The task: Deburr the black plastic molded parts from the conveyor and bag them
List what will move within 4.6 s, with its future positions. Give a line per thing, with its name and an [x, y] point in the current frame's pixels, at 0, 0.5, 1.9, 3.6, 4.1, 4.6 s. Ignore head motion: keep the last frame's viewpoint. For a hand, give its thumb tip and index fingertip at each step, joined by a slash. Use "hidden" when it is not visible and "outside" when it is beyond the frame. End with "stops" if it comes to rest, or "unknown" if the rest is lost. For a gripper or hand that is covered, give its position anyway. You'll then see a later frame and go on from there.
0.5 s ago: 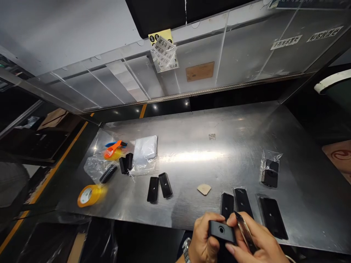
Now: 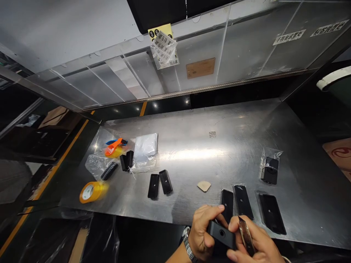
black plastic housing: [221, 237] [210, 226] [217, 222] [211, 214] [211, 214] [207, 210]
deburring knife: [242, 229] [240, 232] [235, 210] hidden hidden hidden
left hand: [208, 243]/[225, 207] [202, 227]/[208, 210] [209, 226]/[207, 204] [214, 236]/[211, 205] [213, 231]/[211, 205] [194, 196]/[197, 183]

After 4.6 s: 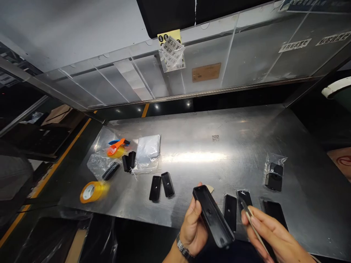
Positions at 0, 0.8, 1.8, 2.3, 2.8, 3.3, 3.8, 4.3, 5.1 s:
black plastic housing: [213, 216] [210, 211] [219, 218] [219, 217] [220, 215] [229, 220] [239, 220] [242, 213] [180, 177]
deburring knife: hidden [242, 223] [259, 225] [257, 223] [254, 221] [267, 224] [277, 225] [278, 223] [268, 214]
left hand: [200, 200]/[202, 187] [192, 198]/[201, 195] [212, 232]/[194, 196] [211, 231]/[195, 197] [197, 212]/[199, 199] [215, 245]/[206, 206] [226, 247]/[214, 208] [238, 232]/[231, 205] [182, 181]/[181, 180]

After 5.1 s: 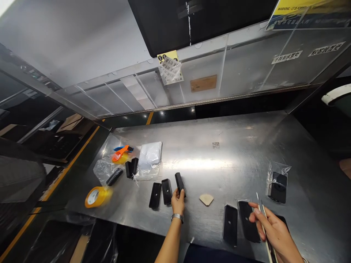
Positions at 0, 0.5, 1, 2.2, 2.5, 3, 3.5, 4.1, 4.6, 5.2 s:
black plastic housing: [180, 184] [201, 198] [224, 240] [222, 226] [224, 223] [216, 223] [212, 219] [208, 222] [208, 228] [212, 230]
deburring knife: [265, 226] [259, 223] [256, 240] [256, 223] [252, 230] [238, 236] [234, 236] [236, 235] [245, 238] [238, 231]
left hand: [181, 189]/[180, 187] [198, 210]/[203, 201] [213, 254]/[227, 234] [205, 222]/[223, 212] [219, 258]/[215, 207] [217, 239]/[212, 206] [227, 238]/[209, 202] [218, 225]/[204, 209] [214, 233]/[205, 212] [213, 238]/[210, 224]
right hand: [253, 208]/[249, 203] [251, 207]/[243, 202] [236, 239]/[222, 224] [242, 209]/[242, 217] [244, 204]/[251, 227] [229, 209]/[232, 226] [225, 212]/[227, 227] [232, 212]/[224, 219] [230, 235]/[224, 225] [219, 218]/[222, 231]

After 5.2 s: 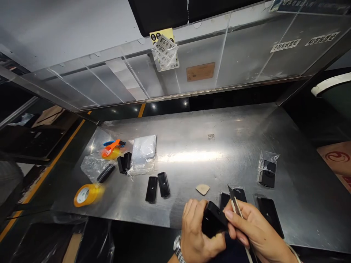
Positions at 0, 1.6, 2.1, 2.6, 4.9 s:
black plastic housing: [214, 220] hidden hidden [163, 185] [163, 185]
deburring knife: [240, 218] hidden hidden hidden [229, 178]
black plastic housing: hidden outside [288, 177] [232, 207] [198, 233]
beige fan-shaped sponge: [203, 189] [203, 189] [203, 189] [203, 189] [216, 244]
right hand: [221, 208]/[224, 219] outside [297, 187]/[294, 170] unknown

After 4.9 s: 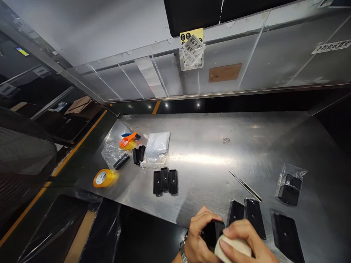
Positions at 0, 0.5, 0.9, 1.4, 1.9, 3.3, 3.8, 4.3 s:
black plastic housing: [213, 234] [214, 235] [211, 228] [198, 218] [206, 206] [227, 218] [268, 204] [272, 219]
beige fan-shaped sponge: [233, 248] [233, 244] [221, 205] [215, 185] [219, 190] stops
left hand: [228, 251]/[223, 221] [232, 257]/[225, 225] [231, 258]/[222, 221] [182, 191]/[199, 183] [196, 193]/[190, 186] [211, 203]/[209, 192] [233, 218]/[236, 203] [222, 223]/[230, 210]
right hand: outside/[225, 232] [242, 257]/[223, 226] unknown

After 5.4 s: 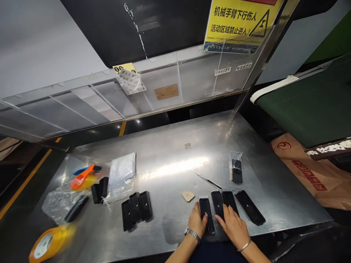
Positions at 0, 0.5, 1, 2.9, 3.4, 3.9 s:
bagged black housing: [206, 215] [205, 212] [191, 212] hidden outside outside
bagged black housing: [218, 205] [213, 203] [202, 202] outside outside outside
left hand: [205, 217]/[198, 201] [204, 207]/[203, 207] [190, 206]/[195, 200] unknown
right hand: [219, 211]/[222, 206] [218, 211]/[218, 202] [214, 217]/[219, 199] outside outside outside

